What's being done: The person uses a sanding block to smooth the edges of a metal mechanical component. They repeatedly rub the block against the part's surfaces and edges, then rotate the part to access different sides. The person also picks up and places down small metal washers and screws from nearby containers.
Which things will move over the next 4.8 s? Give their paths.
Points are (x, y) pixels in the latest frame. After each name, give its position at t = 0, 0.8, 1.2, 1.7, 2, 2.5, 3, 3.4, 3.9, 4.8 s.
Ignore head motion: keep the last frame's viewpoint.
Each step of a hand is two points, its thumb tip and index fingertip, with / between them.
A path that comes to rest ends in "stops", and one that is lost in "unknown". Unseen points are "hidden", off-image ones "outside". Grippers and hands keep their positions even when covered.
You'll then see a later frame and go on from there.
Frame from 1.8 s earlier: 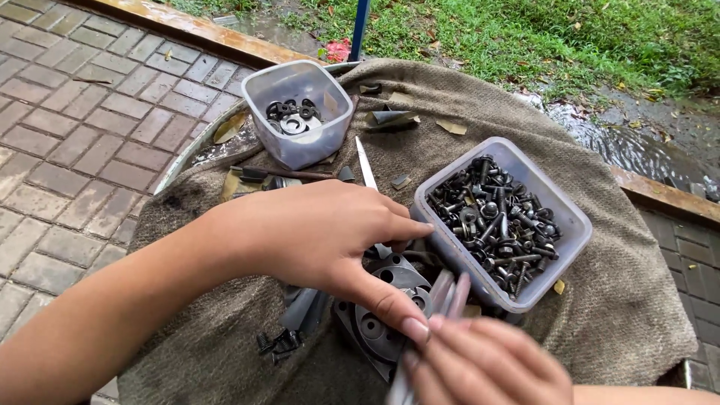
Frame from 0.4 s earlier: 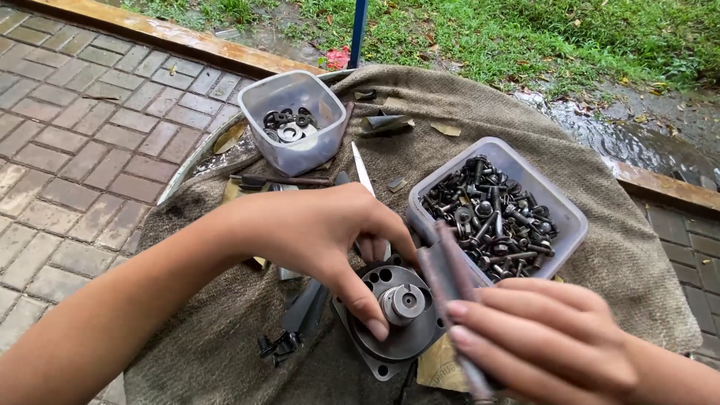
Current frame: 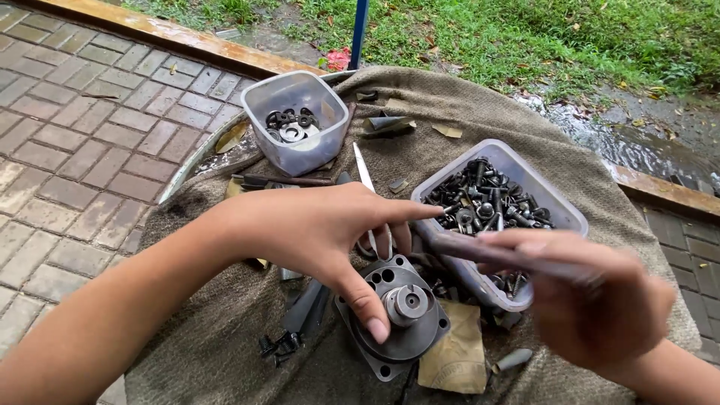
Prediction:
rolled gray-brown sandpaper: (512, 256) (506, 282) (468, 271) (489, 262) (472, 275) (471, 252) (475, 256) (484, 274) (465, 246) (686, 145)
left hand: (373, 333)/(443, 211) (417, 287)/(434, 288) (412, 252)/(446, 250) (404, 239)/(446, 235) (404, 225)/(449, 212) (475, 292)/(507, 219) (479, 296)/(496, 245) (477, 321)/(528, 250) (485, 279)/(533, 211) (372, 188)/(406, 159)
right hand: (537, 278)/(516, 255) (441, 306)/(435, 290) (426, 289)/(422, 270) (430, 300)/(430, 297) (426, 300)/(436, 296) (434, 299)/(429, 292) (425, 311)/(435, 299) (424, 316)/(433, 285) (431, 302)/(432, 284) (654, 150)/(614, 158)

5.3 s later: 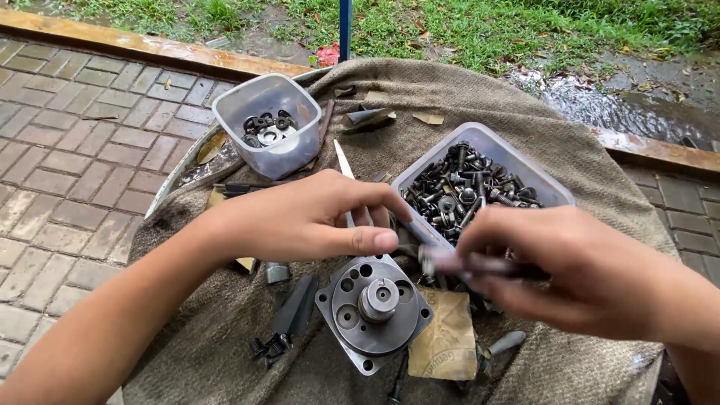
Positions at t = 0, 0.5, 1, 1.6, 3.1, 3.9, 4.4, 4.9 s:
square steel pump head with central shaft: (374, 312) (374, 312) (379, 304) (361, 269) (352, 258) (367, 271) (372, 273) (378, 279)
rolled gray-brown sandpaper: (486, 266) (436, 326) (444, 270) (468, 282) (390, 286) (361, 309) (346, 326) (360, 316)
left hand: (395, 241)/(411, 231) (394, 243)/(412, 236) (373, 363)/(410, 275) (378, 238)/(408, 256) (375, 224)/(404, 252) (386, 226)/(406, 259) (398, 228)/(412, 251) (399, 232)/(410, 260)
right hand: (482, 281)/(462, 271) (450, 308)/(436, 323) (461, 273)/(456, 268) (480, 290)/(475, 278) (402, 298)/(376, 278) (360, 324)/(352, 310) (345, 327)/(334, 327) (353, 325)/(338, 314)

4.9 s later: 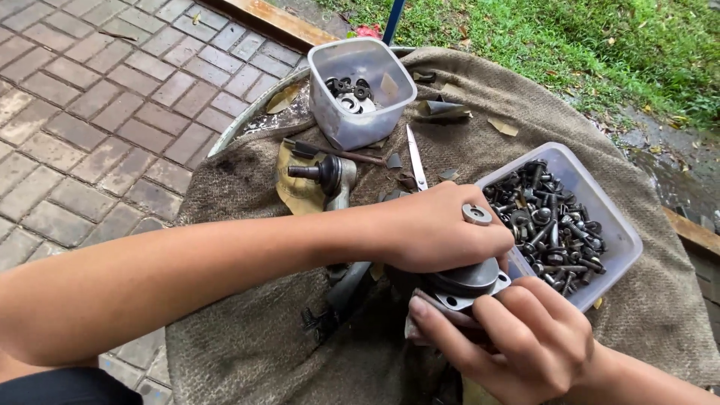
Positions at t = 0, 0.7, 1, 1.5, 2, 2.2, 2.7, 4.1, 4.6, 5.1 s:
square steel pump head with central shaft: (459, 283) (457, 290) (456, 305) (460, 294) (459, 296) (462, 293) (462, 293) (445, 276) (453, 292) (436, 285)
rolled gray-brown sandpaper: (439, 317) (439, 339) (461, 375) (459, 349) (452, 348) (451, 343) (540, 327) (569, 370) (473, 334) (467, 329)
left hand: (506, 243)/(501, 273) (506, 250)/(506, 271) (506, 264)/(461, 263) (512, 250)/(492, 249) (511, 252)/(489, 256) (510, 244)/(495, 243) (503, 227)/(470, 248) (481, 248)/(507, 291) (482, 274)/(503, 310) (480, 271)/(470, 279)
right hand: (427, 324)/(418, 310) (427, 336)/(426, 329) (467, 367)/(465, 374) (444, 348)/(467, 343) (448, 352)/(457, 345) (466, 349)/(444, 339) (559, 342)/(552, 305) (560, 376)/(547, 336) (486, 345)/(443, 324) (499, 351)/(467, 321)

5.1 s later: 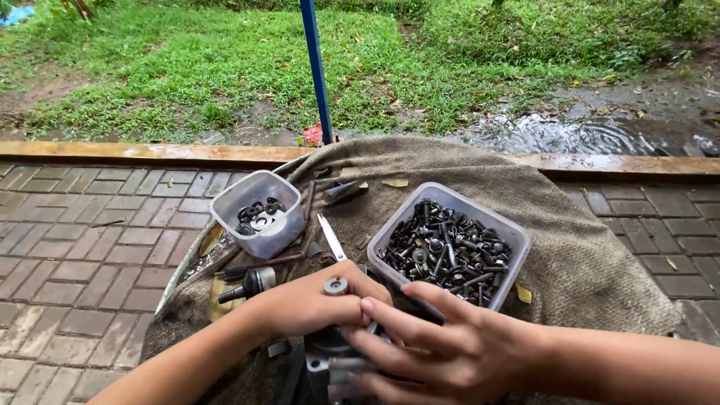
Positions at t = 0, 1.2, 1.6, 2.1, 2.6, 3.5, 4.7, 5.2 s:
square steel pump head with central shaft: (335, 347) (339, 327) (353, 314) (344, 332) (348, 323) (356, 326) (352, 328) (348, 327)
rolled gray-brown sandpaper: (351, 377) (366, 351) (360, 342) (380, 330) (345, 358) (357, 327) (345, 340) (344, 359)
left hand: (366, 320)/(367, 329) (366, 287)/(378, 305) (387, 265)/(374, 285) (378, 268)/(348, 289) (379, 265)/(346, 285) (382, 263)/(355, 280) (381, 265)/(380, 284) (379, 263)/(357, 281)
right hand: (380, 385)/(353, 370) (388, 361)/(359, 347) (400, 367)/(376, 333) (400, 366)/(387, 335) (384, 365)/(362, 346) (390, 351)/(361, 325) (387, 357)/(359, 319) (388, 368)/(357, 350)

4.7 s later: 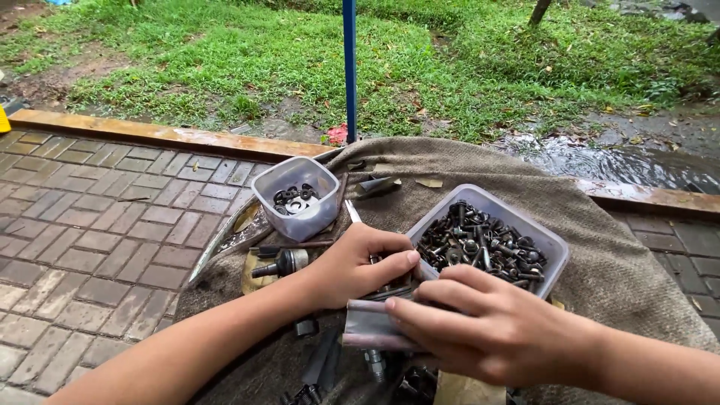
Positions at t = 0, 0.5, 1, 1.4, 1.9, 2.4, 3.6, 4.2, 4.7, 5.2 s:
rolled gray-brown sandpaper: (380, 326) (379, 344) (389, 329) (393, 322) (384, 339) (385, 345) (398, 309) (396, 311) (392, 314) (388, 332)
left hand: (418, 258)/(413, 278) (418, 255)/(392, 272) (418, 253)/(399, 274) (417, 253)/(401, 274) (418, 254)/(398, 275) (419, 257)/(400, 278) (418, 258)/(382, 275) (425, 262)/(384, 280) (422, 268)/(388, 283) (420, 265)/(394, 280)
right hand: (420, 348)/(397, 307) (424, 358)/(392, 337) (426, 346)/(399, 328) (421, 331)/(402, 308) (425, 360)/(394, 329) (420, 367)/(391, 334) (421, 320)/(393, 302) (420, 333)/(397, 306) (428, 345)/(397, 314) (432, 342)/(399, 324)

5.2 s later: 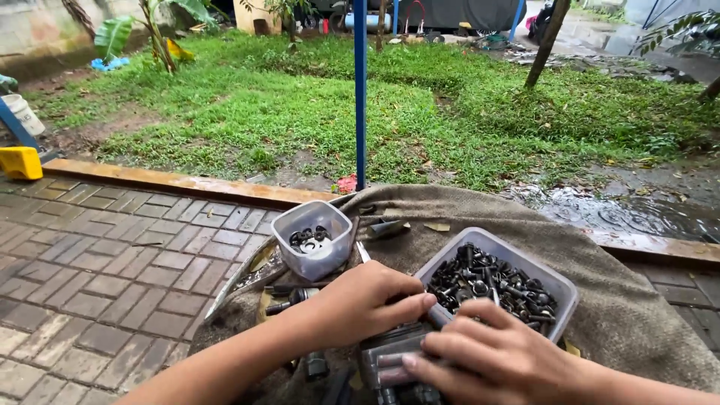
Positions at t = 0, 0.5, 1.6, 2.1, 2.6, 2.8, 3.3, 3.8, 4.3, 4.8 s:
rolled gray-brown sandpaper: (401, 369) (408, 353) (408, 350) (406, 361) (405, 367) (406, 353) (405, 356) (406, 353) (407, 337) (410, 377)
right hand: (445, 380)/(411, 361) (439, 370)/(413, 346) (440, 366)/(410, 348) (436, 375)/(409, 358) (440, 386)/(408, 360) (431, 368)/(409, 354) (430, 372)/(407, 356) (433, 378)/(404, 350) (439, 370)/(404, 338) (432, 382)/(414, 367)

